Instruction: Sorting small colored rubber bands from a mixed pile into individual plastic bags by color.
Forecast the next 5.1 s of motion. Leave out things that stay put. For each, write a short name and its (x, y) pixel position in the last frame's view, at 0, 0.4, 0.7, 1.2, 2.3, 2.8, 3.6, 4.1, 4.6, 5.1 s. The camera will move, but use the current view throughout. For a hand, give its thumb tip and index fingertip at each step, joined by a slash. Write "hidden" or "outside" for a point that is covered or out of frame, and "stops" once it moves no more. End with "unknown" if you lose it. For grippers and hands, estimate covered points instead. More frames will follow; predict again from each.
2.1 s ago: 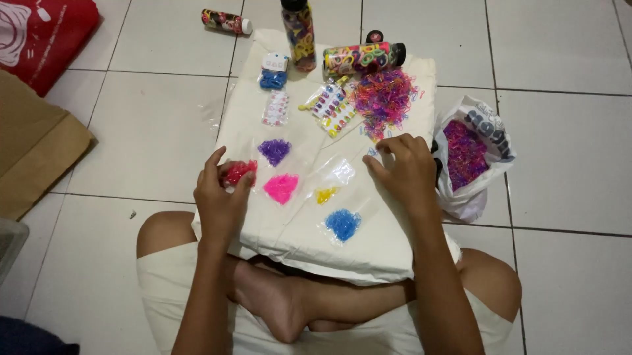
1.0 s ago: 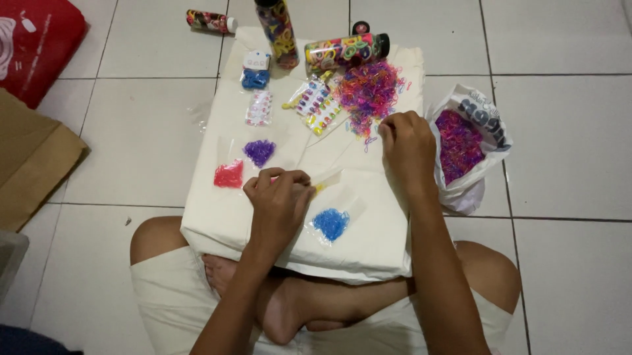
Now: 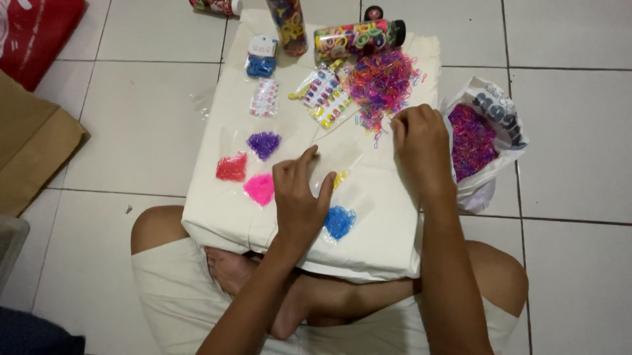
left hand: (334, 172)/(318, 148) (356, 223)/(332, 190) (358, 226)/(336, 198) (356, 224)/(338, 199) (350, 224)/(339, 196) (346, 229)/(336, 190) stops
right hand: (396, 125)/(397, 127) (388, 171)/(390, 170) (374, 194)/(380, 193) (372, 196)/(377, 195) (370, 143)/(368, 135) (358, 125)/(360, 124) (396, 125)/(399, 125) (379, 139)/(380, 138) (379, 142)/(372, 142) (387, 155)/(384, 153)

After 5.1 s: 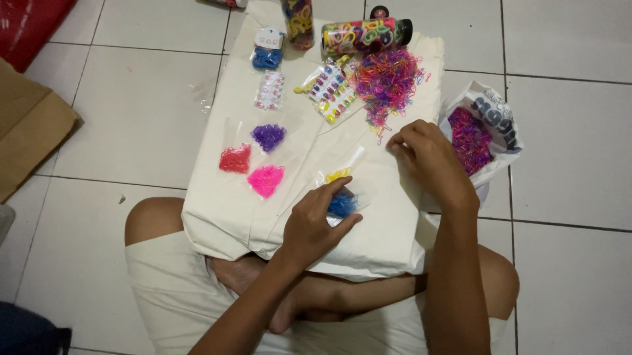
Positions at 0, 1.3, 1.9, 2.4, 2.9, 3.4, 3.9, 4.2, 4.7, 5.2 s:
right hand: (397, 149)/(393, 147) (377, 189)/(379, 189) (369, 180)/(368, 173) (414, 107)/(417, 105) (413, 117)/(412, 117) (403, 144)/(403, 144) (364, 188)/(364, 186) (384, 156)/(383, 147) (427, 85)/(427, 81) (424, 86)/(427, 85)

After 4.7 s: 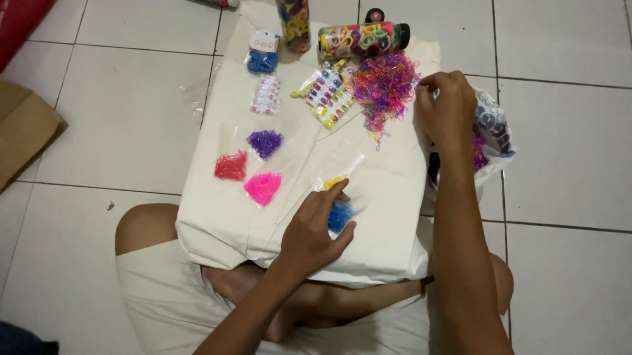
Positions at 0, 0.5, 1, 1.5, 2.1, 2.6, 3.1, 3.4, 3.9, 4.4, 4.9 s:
small bag of pink rubber bands: (263, 187) (263, 187) (263, 187) (263, 187) (263, 187) (263, 187) (263, 187) (263, 187) (263, 187) (286, 196) (309, 205)
left hand: (352, 223)/(345, 182) (352, 223)/(346, 182) (347, 218)/(336, 176) (346, 219)/(332, 174) (347, 221)/(337, 177) (348, 223)/(338, 178) (347, 221)/(338, 178) (360, 228)/(356, 189) (291, 184)/(269, 162) (305, 197)/(288, 176) (321, 209)/(306, 183)
right hand: (423, 91)/(423, 88) (420, 92)/(423, 91) (364, 193)/(364, 192) (340, 209)/(335, 210) (400, 119)/(398, 118) (399, 117)/(403, 115) (394, 143)/(396, 141) (394, 137)/(395, 129) (394, 146)/(395, 145) (366, 160)/(368, 159) (343, 186)/(344, 186)

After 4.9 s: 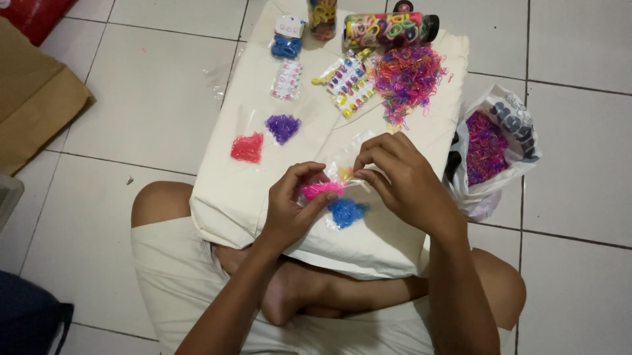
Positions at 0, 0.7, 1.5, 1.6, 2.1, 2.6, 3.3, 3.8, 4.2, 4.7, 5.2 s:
small bag of pink rubber bands: (323, 190) (322, 185) (297, 174) stops
small bag of purple rubber bands: (282, 127) (282, 127) (282, 127) (282, 127) (286, 123) (362, 183) (365, 191) (361, 189) (358, 188) (352, 183) (321, 163)
left hand: (335, 195)/(322, 168) (330, 192)/(319, 174) (315, 171)/(295, 153) (313, 168)/(289, 152) (293, 129)/(282, 113) (371, 195)/(359, 170) (373, 205)/(366, 171) (369, 204)/(362, 170) (367, 204)/(363, 170) (367, 196)/(354, 167) (335, 170)/(314, 145)
right hand: (358, 173)/(360, 173) (389, 148)/(378, 143) (398, 146)/(399, 143) (399, 147)/(400, 144) (403, 152)/(399, 149) (414, 166)/(410, 168) (401, 183)/(399, 172) (408, 221)/(384, 190) (385, 215)/(363, 189) (410, 162)/(403, 146) (411, 132)/(412, 133)

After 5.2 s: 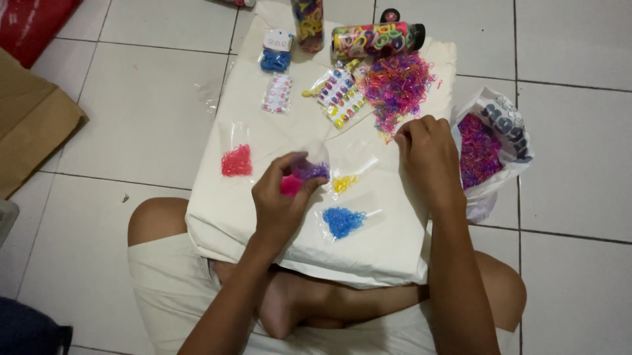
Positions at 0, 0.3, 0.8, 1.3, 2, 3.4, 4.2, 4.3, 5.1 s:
small bag of red rubber bands: (237, 161) (237, 161) (237, 161) (237, 161) hidden (342, 193) (345, 200) (329, 192) (236, 160)
small bag of purple rubber bands: (311, 172) (330, 191) (332, 191) (329, 195) (271, 145) (277, 142) stops
left hand: (326, 179)/(303, 154) (339, 194)/(329, 176) (340, 198)/(329, 176) (338, 200)/(333, 181) (285, 145)/(263, 123) (346, 209)/(335, 182) (347, 215)/(346, 189) (341, 208)/(330, 186) (246, 163)/(221, 148)
right hand: (400, 137)/(401, 138) (388, 154)/(387, 154) (362, 195)/(350, 185) (352, 212)/(343, 196) (396, 149)/(393, 143) (394, 176)/(397, 171) (388, 216)/(359, 194) (407, 182)/(379, 164) (416, 119)/(417, 120)

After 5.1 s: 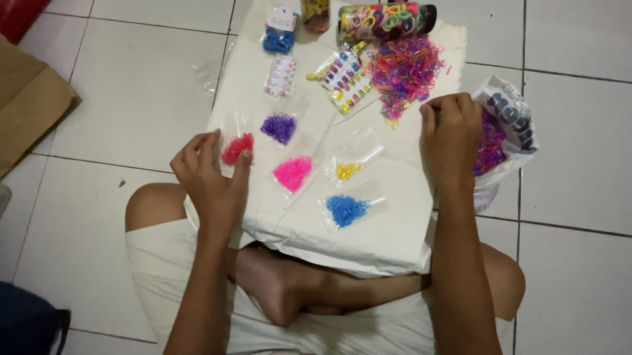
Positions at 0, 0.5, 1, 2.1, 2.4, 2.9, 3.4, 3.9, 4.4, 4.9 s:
small bag of pink rubber bands: (292, 173) (287, 174) (337, 194) (330, 191) (314, 176) (313, 172) (313, 175) (309, 175) (308, 175) (312, 179)
left hand: (248, 152)/(221, 135) (310, 173)/(288, 162) (353, 205)/(343, 174) (350, 207)/(340, 181) (329, 184)/(321, 156) (328, 182)/(321, 155) (329, 186)/(321, 155) (325, 184)/(320, 156) (321, 182)/(317, 155) (327, 189)/(317, 155)
right hand: (426, 109)/(427, 110) (409, 121)/(411, 126) (370, 178)/(369, 179) (390, 176)/(363, 166) (397, 133)/(411, 115) (402, 120)/(401, 121) (400, 128)/(399, 123) (409, 127)/(405, 121) (421, 136)/(415, 127) (405, 137)/(403, 132)

